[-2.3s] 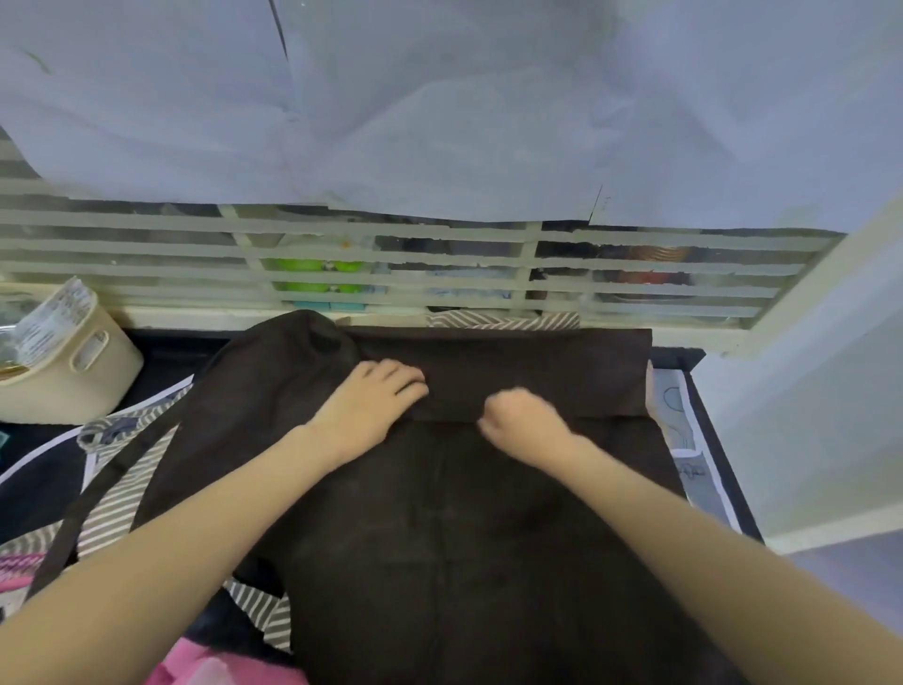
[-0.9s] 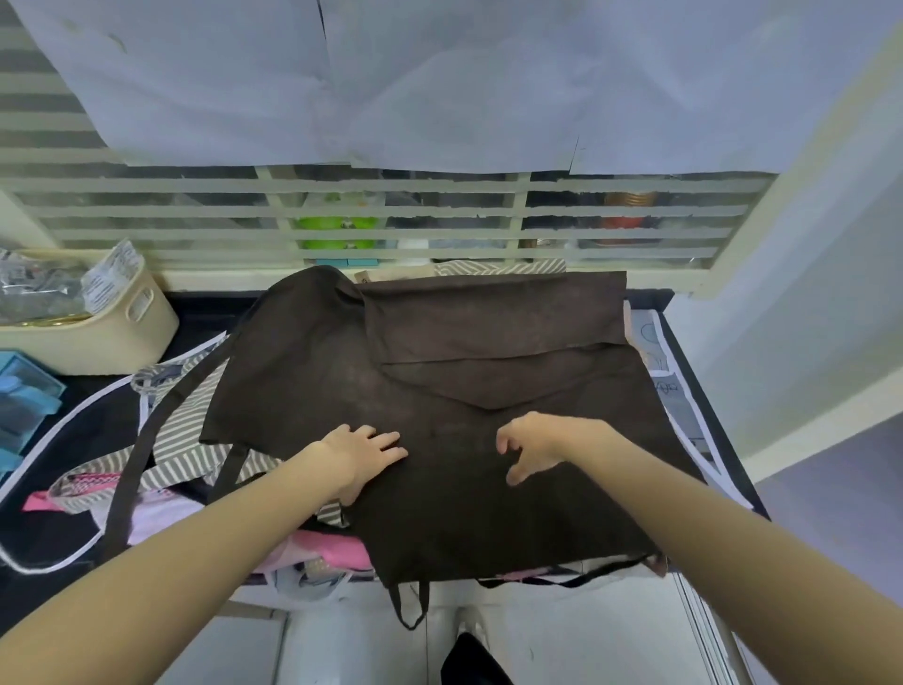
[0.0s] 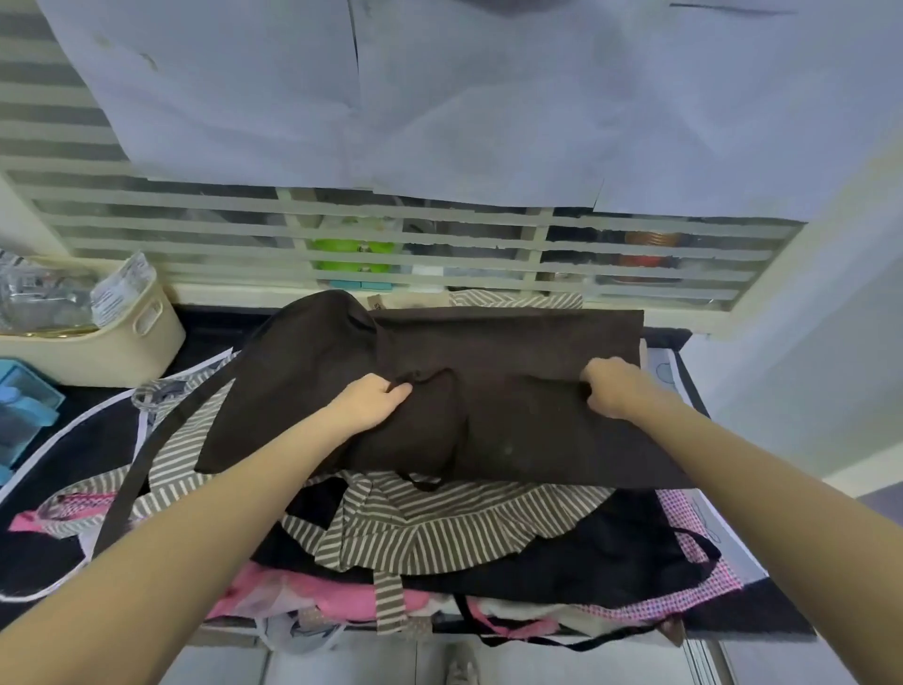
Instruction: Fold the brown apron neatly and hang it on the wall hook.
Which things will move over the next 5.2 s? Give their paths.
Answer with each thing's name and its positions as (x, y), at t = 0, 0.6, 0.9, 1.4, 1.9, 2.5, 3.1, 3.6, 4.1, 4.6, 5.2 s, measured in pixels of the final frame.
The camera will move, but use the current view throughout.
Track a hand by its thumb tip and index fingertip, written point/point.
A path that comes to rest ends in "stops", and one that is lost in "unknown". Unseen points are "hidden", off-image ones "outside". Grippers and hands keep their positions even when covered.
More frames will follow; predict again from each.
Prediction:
brown apron: (444, 395) (440, 399) (441, 401) (431, 461) (444, 434) (435, 463) (413, 452) (386, 446) (414, 449) (442, 462) (440, 486)
left hand: (410, 381)/(399, 413) (383, 434)/(373, 440) (357, 500)/(361, 473) (326, 522)/(341, 506) (424, 460)/(423, 469) (338, 365)/(356, 326) (224, 346)/(214, 330) (167, 314)/(160, 334) (226, 307)/(214, 299) (414, 360)/(421, 343) (404, 435)/(408, 419)
right hand: (596, 399)/(589, 390) (523, 503)/(502, 439) (528, 449)/(521, 446) (512, 547)/(533, 527) (435, 456)/(427, 468) (449, 379)/(437, 371) (398, 344)/(393, 339) (296, 370)/(278, 321) (376, 382)/(375, 328) (520, 378)/(508, 350) (583, 416)/(575, 411)

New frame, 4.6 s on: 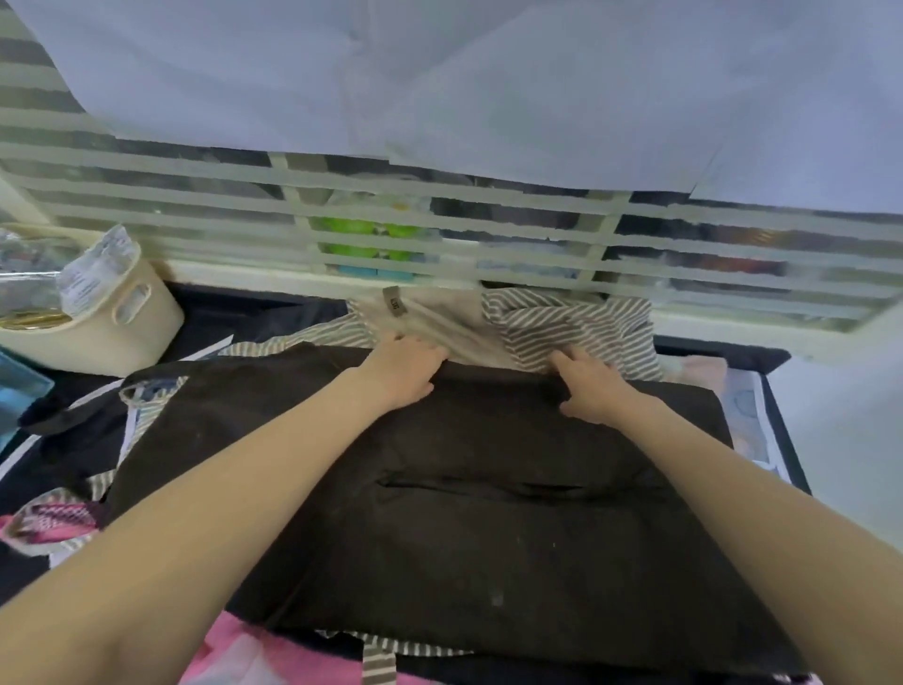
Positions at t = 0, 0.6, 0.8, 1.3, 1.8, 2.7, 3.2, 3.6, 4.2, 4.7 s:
brown apron: (459, 501) (451, 547) (437, 547) (431, 560) (432, 561) (423, 561) (432, 518) (408, 516) (383, 456) (387, 440)
left hand: (433, 376)/(444, 353) (411, 486)/(418, 463) (388, 572)/(410, 542) (356, 624)/(370, 600) (358, 642)/(359, 611) (340, 486)/(367, 440) (152, 495)/(168, 437) (181, 467)/(187, 447) (111, 317)/(82, 275) (273, 434)/(269, 444)
right hand: (562, 404)/(550, 366) (642, 477)/(632, 464) (642, 577)/(624, 539) (653, 607)/(637, 583) (573, 665)/(571, 593) (412, 493)/(422, 472) (419, 459)/(433, 441) (317, 468)/(326, 441) (317, 381)/(355, 336) (341, 522)/(368, 497)

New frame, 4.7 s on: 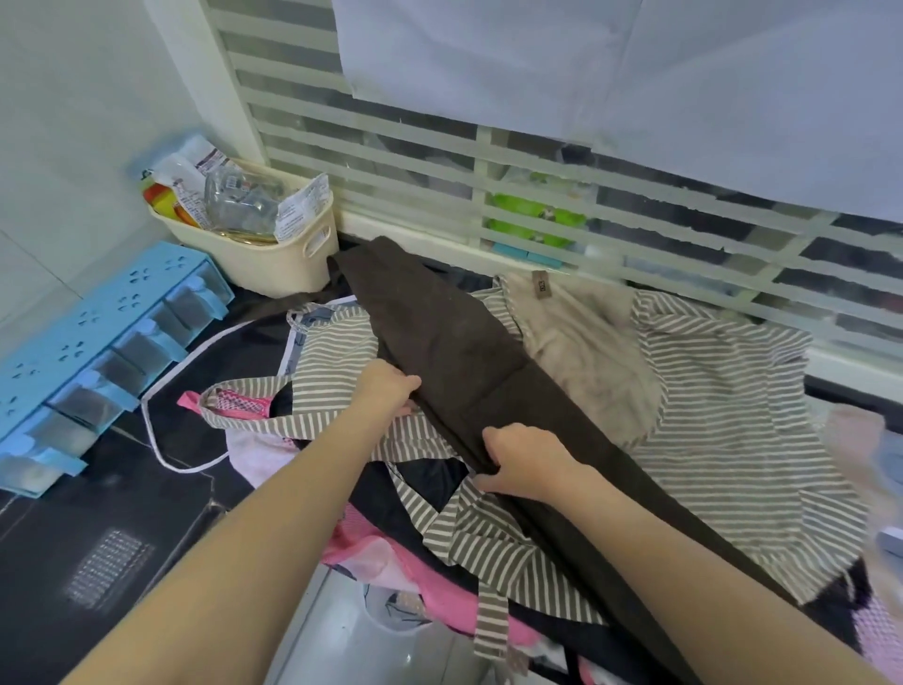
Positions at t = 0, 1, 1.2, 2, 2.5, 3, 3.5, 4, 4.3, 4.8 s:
brown apron: (522, 407) (505, 459) (509, 469) (523, 509) (505, 472) (498, 456) (486, 441) (481, 442) (478, 420) (473, 454)
left hand: (416, 377)/(414, 385) (451, 456)/(458, 433) (462, 484)/(448, 464) outside/(562, 684) (536, 670)/outside (482, 581)/(483, 635) (511, 557)/(538, 515) (520, 647)/(493, 529) (456, 545)/(477, 545) (445, 517)/(444, 570)
right hand: (469, 469)/(497, 453) (633, 546)/(628, 516) (622, 550)/(617, 533) (683, 604)/(627, 623) (604, 533)/(617, 545) (596, 519)/(614, 547) (598, 550)/(531, 489) (577, 534)/(543, 489) (584, 524)/(565, 500) (545, 489)/(573, 528)

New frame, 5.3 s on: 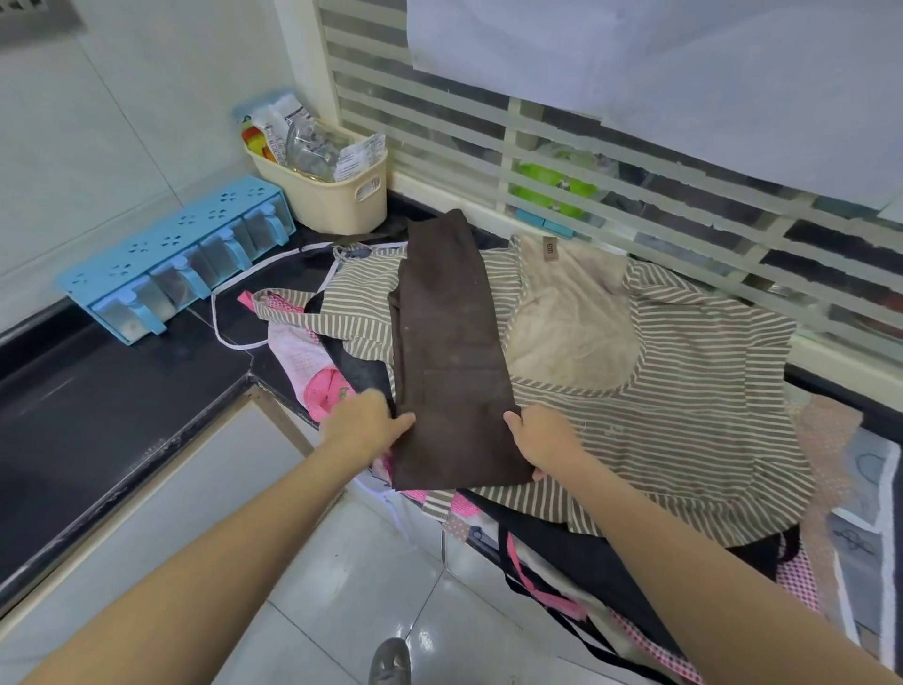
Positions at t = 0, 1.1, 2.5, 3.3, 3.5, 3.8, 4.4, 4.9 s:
brown apron: (451, 367) (452, 366) (448, 345) (438, 349) (442, 352) (433, 351) (426, 355) (425, 355)
left hand: (408, 410)/(382, 429) (413, 453)/(442, 425) (405, 405)/(388, 428) (364, 395)/(381, 397) (371, 402)/(382, 404) (351, 402)/(365, 403) (364, 414)/(371, 404) (386, 372)/(362, 361)
right hand: (510, 408)/(521, 437) (468, 483)/(467, 418) (506, 455)/(498, 414) (477, 379)/(477, 388) (483, 390)/(481, 386) (472, 385)/(474, 387) (458, 376)/(471, 382) (458, 382)/(468, 350)

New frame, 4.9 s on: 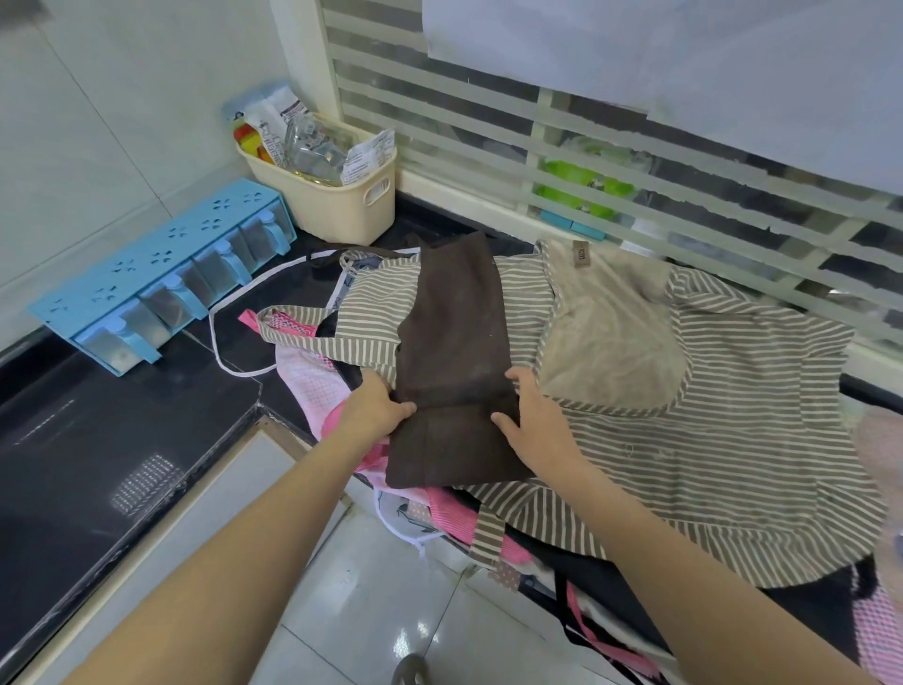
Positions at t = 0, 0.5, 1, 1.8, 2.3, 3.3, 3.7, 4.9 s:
brown apron: (456, 379) (457, 379) (447, 355) (450, 347) (453, 317) (457, 345) (453, 344) (452, 309)
left hand: (413, 398)/(385, 386) (400, 440)/(435, 400) (401, 385)/(402, 393) (430, 384)/(442, 347) (404, 274)/(419, 318) (439, 311)/(435, 298) (437, 316)/(443, 295) (421, 271)/(433, 261)
right hand: (495, 409)/(503, 372) (524, 463)/(488, 399) (493, 377)/(499, 402) (479, 419)/(466, 350) (471, 322)/(487, 326) (448, 271)/(477, 249) (431, 273)/(432, 272) (513, 326)/(515, 331)

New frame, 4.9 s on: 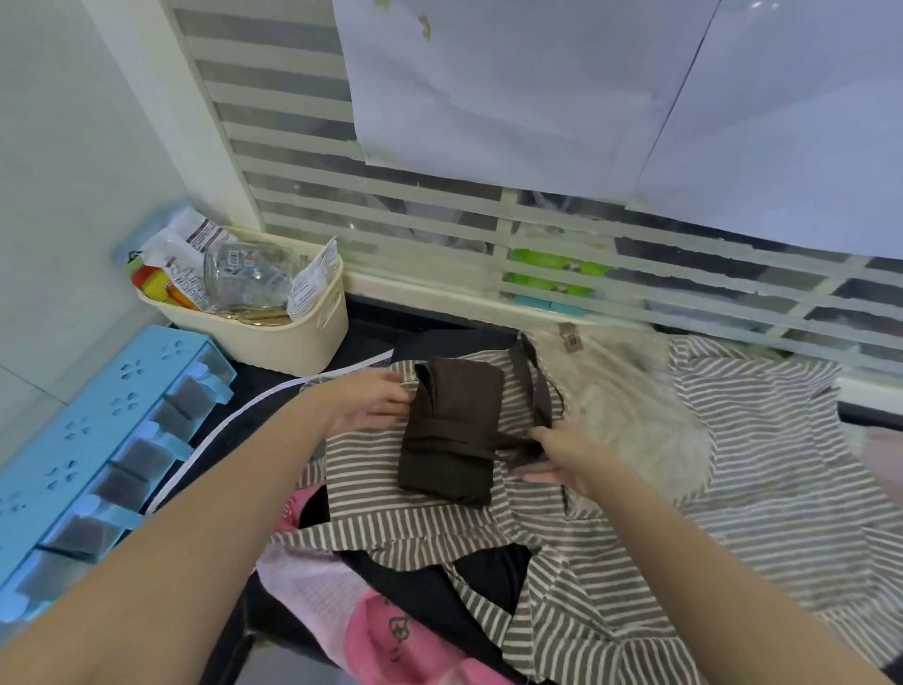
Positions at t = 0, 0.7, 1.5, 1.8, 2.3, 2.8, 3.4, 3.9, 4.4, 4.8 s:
brown apron: (453, 432) (455, 459) (484, 450) (550, 358) (502, 324) (468, 332) (499, 364) (489, 365) (506, 365) (510, 328)
left hand: (412, 403)/(417, 381) (450, 403)/(512, 406) (449, 449)/(477, 410) (526, 404)/(547, 354) (513, 336)/(476, 317) (476, 346)/(454, 325) (487, 374)/(505, 338) (468, 371)/(493, 349) (462, 359)/(490, 345) (487, 347)/(522, 322)
right hand: (525, 436)/(524, 435) (543, 379)/(550, 383) (596, 312)/(599, 305) (596, 352)/(604, 350) (605, 302)/(614, 286) (519, 333)/(501, 334) (551, 298)/(591, 299) (534, 287)/(585, 316) (526, 313)/(567, 333) (597, 291)/(573, 266)

